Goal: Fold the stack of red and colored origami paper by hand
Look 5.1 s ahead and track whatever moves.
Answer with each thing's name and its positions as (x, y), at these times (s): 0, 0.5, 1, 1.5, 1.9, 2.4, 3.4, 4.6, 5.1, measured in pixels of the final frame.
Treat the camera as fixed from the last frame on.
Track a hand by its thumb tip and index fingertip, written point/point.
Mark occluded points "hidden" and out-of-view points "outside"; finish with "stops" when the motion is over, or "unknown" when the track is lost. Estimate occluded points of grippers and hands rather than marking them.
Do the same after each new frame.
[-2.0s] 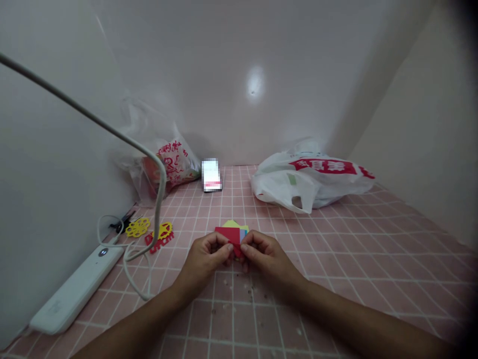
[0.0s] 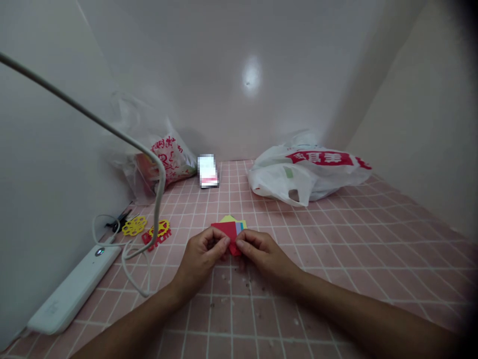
right hand: (235, 240)/(239, 254) (236, 237)/(238, 253) (231, 245)/(236, 251) (236, 240)/(236, 247) (235, 238)/(238, 249) (237, 243)/(237, 240) (243, 249)/(238, 253) (233, 243)/(240, 253) (235, 237)/(239, 248)

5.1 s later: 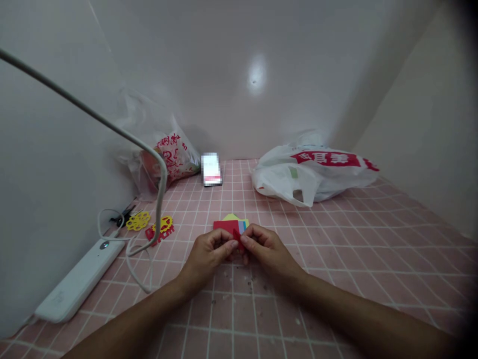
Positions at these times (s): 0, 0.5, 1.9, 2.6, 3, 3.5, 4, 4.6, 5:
right hand: (239, 235)/(243, 246) (238, 238)/(243, 248) (240, 236)/(244, 248) (238, 237)/(243, 246) (239, 237)/(242, 247) (241, 235)/(240, 247) (238, 238)/(244, 250) (241, 245)/(246, 254) (239, 244)/(246, 255)

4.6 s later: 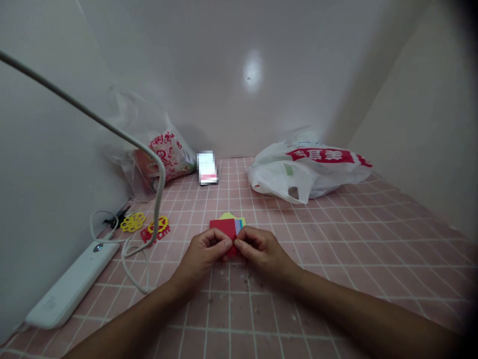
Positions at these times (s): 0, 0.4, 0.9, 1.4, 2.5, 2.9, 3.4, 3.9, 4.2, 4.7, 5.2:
small folded red origami paper: (232, 247) (232, 246) (233, 246) (233, 242) (230, 237) (230, 239) (232, 243) (228, 237) (229, 236) (228, 238) (232, 236)
left hand: (233, 240)/(227, 248) (234, 239)/(227, 247) (232, 236)/(232, 247) (236, 245)/(231, 248) (228, 237)/(224, 238) (230, 242)/(225, 242) (231, 243)/(225, 244) (229, 239)/(217, 232) (228, 234)/(220, 227) (226, 233)/(218, 222) (232, 237)/(227, 234)
right hand: (237, 243)/(242, 253) (235, 243)/(242, 254) (236, 235)/(240, 250) (237, 235)/(244, 244) (235, 238)/(235, 247) (233, 241)/(237, 249) (232, 240)/(238, 247) (230, 242)/(236, 250) (230, 239)/(238, 247) (234, 234)/(235, 249) (238, 227)/(240, 237)

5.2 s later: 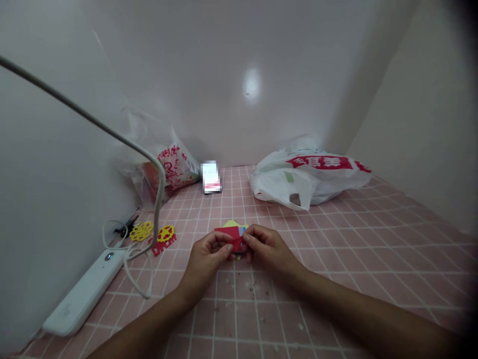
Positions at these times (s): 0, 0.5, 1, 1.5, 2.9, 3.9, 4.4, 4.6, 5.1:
small folded red origami paper: (236, 243) (236, 246) (237, 253) (237, 256) (238, 244) (234, 241) stops
left hand: (236, 244)/(232, 242) (237, 243)/(234, 253) (236, 243)/(234, 251) (238, 245)/(235, 254) (237, 247)/(236, 249) (226, 244)/(228, 245) (227, 246)/(235, 249) (225, 241)/(229, 239) (232, 238)/(228, 244)
right hand: (241, 235)/(244, 245) (237, 244)/(242, 250) (238, 249)/(244, 252) (236, 251)/(242, 256) (238, 243)/(245, 252) (243, 235)/(240, 240) (240, 238)/(242, 249) (240, 239)/(244, 248) (237, 243)/(241, 250)

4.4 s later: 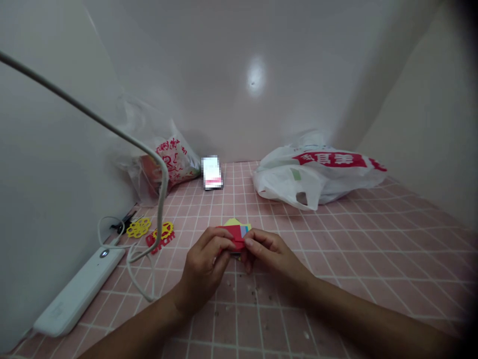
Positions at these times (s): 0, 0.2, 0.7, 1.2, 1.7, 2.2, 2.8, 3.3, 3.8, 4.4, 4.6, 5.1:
small folded red origami paper: (237, 242) (236, 245) (235, 244) (237, 249) (237, 250) (238, 255) (239, 255) (239, 258) (241, 260) (236, 253) stops
left hand: (228, 247)/(237, 251) (226, 242)/(230, 240) (233, 239)/(229, 245) (237, 242)/(235, 251) (238, 245)/(233, 251) (236, 242)/(233, 254) (237, 245)/(233, 253) (238, 246)/(234, 254) (241, 249)/(236, 255) (236, 243)/(230, 248) (238, 247)/(231, 248) (235, 246)/(233, 246)
right hand: (243, 239)/(244, 251) (242, 240)/(246, 250) (239, 245)/(243, 251) (241, 248)/(245, 255) (241, 248)/(245, 256) (240, 247)/(244, 256) (241, 249)/(245, 258) (240, 247)/(244, 260) (238, 249)/(246, 260) (239, 250)/(248, 259) (242, 250)/(250, 259) (241, 252)/(247, 262)

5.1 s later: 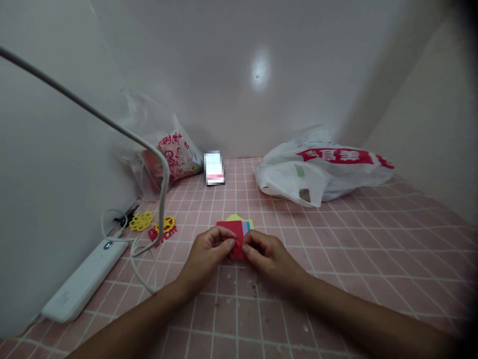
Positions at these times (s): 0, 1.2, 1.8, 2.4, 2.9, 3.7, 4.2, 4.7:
small folded red origami paper: (238, 249) (237, 245) (239, 240) (240, 240) (241, 240) (240, 243) (240, 239) (243, 239)
left hand: (237, 240)/(235, 240) (236, 239)/(228, 231) (238, 240)/(235, 238) (240, 242)/(234, 242) (242, 243)/(237, 244) (243, 243)/(233, 241) (240, 243)/(226, 237) (241, 243)/(237, 238)
right hand: (243, 247)/(248, 256) (237, 252)/(244, 256) (242, 244)/(246, 244) (245, 242)/(245, 242) (246, 243)/(247, 245) (245, 243)/(247, 244) (240, 244)/(241, 241) (244, 235)/(252, 243)

